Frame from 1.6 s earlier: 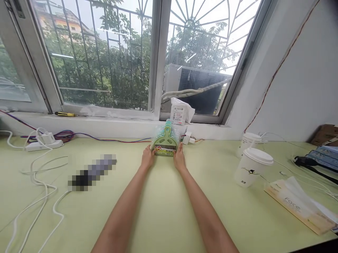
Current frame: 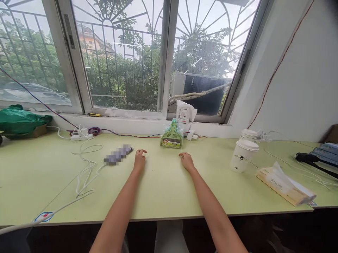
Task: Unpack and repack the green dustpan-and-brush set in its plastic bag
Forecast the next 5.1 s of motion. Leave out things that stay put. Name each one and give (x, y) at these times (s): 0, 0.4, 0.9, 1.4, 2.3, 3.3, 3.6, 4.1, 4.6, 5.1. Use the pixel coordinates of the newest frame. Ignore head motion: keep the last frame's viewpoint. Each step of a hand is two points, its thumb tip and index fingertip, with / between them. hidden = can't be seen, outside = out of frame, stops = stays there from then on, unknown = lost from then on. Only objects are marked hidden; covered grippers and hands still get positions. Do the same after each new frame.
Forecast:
green dustpan: (172, 138) (172, 138) (172, 138) (173, 139) (158, 147) (172, 151) (172, 152) (160, 148) (167, 150) (167, 153)
green hand brush with grey bristles: (172, 138) (172, 138) (172, 138) (173, 139) (159, 147) (172, 151) (172, 152) (160, 150) (167, 151) (168, 155)
clear plastic bag: (172, 136) (172, 136) (172, 136) (173, 137) (158, 149) (117, 153) (115, 151) (112, 154) stops
colourful label card: (171, 143) (171, 143) (171, 143) (172, 145) (160, 153) (175, 156) (175, 156) (185, 150) (217, 160) (217, 160)
left hand: (143, 157)/(148, 153) (136, 157)/(140, 151) (138, 156)/(142, 150) (144, 153)/(145, 149) (154, 152)/(154, 149) (124, 152)/(121, 148) (127, 149)/(111, 146) (149, 146)/(152, 148) (165, 153)/(163, 152) (163, 152)/(164, 150)
right hand: (183, 158)/(179, 156) (183, 157)/(180, 155) (185, 144)/(186, 144) (182, 142)/(183, 143) (165, 156)/(165, 162) (179, 153)/(183, 151) (179, 154)/(183, 152) (190, 150)/(186, 152) (172, 148)/(173, 145) (169, 150)/(171, 150)

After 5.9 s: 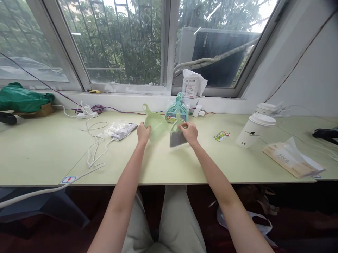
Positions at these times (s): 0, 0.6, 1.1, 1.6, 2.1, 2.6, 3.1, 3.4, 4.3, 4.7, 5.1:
green dustpan: (155, 124) (162, 139) (179, 142) (180, 141) (180, 140) (177, 139) (175, 135) (175, 133) (159, 130) (157, 129) (165, 130)
green hand brush with grey bristles: (177, 134) (195, 142) (181, 143) (180, 141) (181, 141) (177, 140) (176, 137) (175, 135) (160, 131) (158, 130) (166, 131)
colourful label card: (222, 136) (222, 136) (222, 136) (222, 136) (222, 136) (222, 136) (222, 136) (222, 136) (182, 138) (181, 135) (178, 121)
left hand: (149, 127)/(147, 125) (152, 132)/(151, 134) (172, 140)/(169, 143) (164, 139)/(167, 139) (165, 139)/(168, 140) (166, 130)/(167, 123) (177, 137)/(174, 130) (172, 133)/(170, 131) (156, 130)/(154, 130) (155, 129)/(152, 128) (162, 129)/(161, 129)
right hand: (179, 125)/(181, 127) (189, 136)/(192, 136) (176, 137)/(177, 137) (173, 138)/(174, 138) (173, 139)/(174, 139) (174, 133)/(176, 133) (175, 127)/(178, 129) (193, 123)/(193, 124) (185, 135)/(180, 135) (184, 135)/(183, 133) (181, 122)/(181, 117)

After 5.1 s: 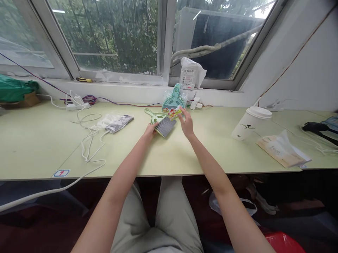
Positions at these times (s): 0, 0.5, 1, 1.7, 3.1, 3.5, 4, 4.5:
green dustpan: (162, 122) (163, 121) (168, 118) (172, 119) (163, 125) (164, 120) (169, 114) (173, 112)
green hand brush with grey bristles: (163, 124) (164, 122) (169, 119) (172, 120) (163, 125) (164, 120) (169, 114) (173, 113)
clear plastic bag: (110, 122) (110, 122) (110, 122) (110, 124) (140, 112) (152, 113) (163, 109) (168, 111)
colourful label card: (175, 113) (167, 126) (172, 125) (175, 124) (168, 128) (167, 125) (172, 122) (175, 121)
left hand: (159, 122)/(157, 122) (163, 126)/(161, 120) (168, 125)/(163, 118) (136, 123)/(129, 114) (144, 120)/(145, 119) (154, 117)/(148, 111) (163, 117)/(164, 116) (172, 125)/(171, 120)
right hand: (178, 115)/(178, 109) (166, 125)/(168, 121) unknown

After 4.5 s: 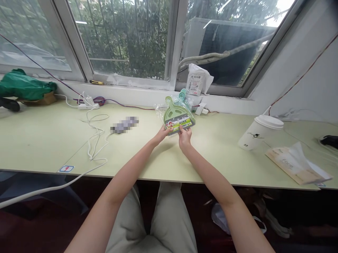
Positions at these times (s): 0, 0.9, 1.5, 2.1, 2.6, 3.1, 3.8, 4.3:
green dustpan: (177, 117) (175, 116) (163, 117) (165, 122) (166, 123) (167, 122) (176, 118) (167, 116)
green hand brush with grey bristles: (177, 117) (175, 117) (164, 118) (165, 122) (166, 123) (167, 122) (176, 119) (167, 117)
clear plastic bag: (172, 115) (175, 118) (164, 119) (164, 123) (166, 123) (167, 123) (177, 116) (166, 114)
colourful label card: (178, 125) (178, 124) (166, 124) (167, 128) (168, 129) (169, 130) (176, 125) (166, 124)
left hand: (175, 129)/(175, 124) (171, 124)/(171, 122) (159, 123)/(160, 121) (161, 127)/(162, 124) (163, 131)/(165, 126) (164, 135)/(164, 127) (170, 129)/(171, 126) (156, 122)/(155, 121)
right hand: (180, 125)/(185, 121) (179, 124)/(183, 120) (182, 127)/(178, 118) (180, 124)/(177, 125) (180, 125)/(177, 127) (179, 126)/(180, 122) (185, 126)/(189, 125) (176, 125)/(178, 121)

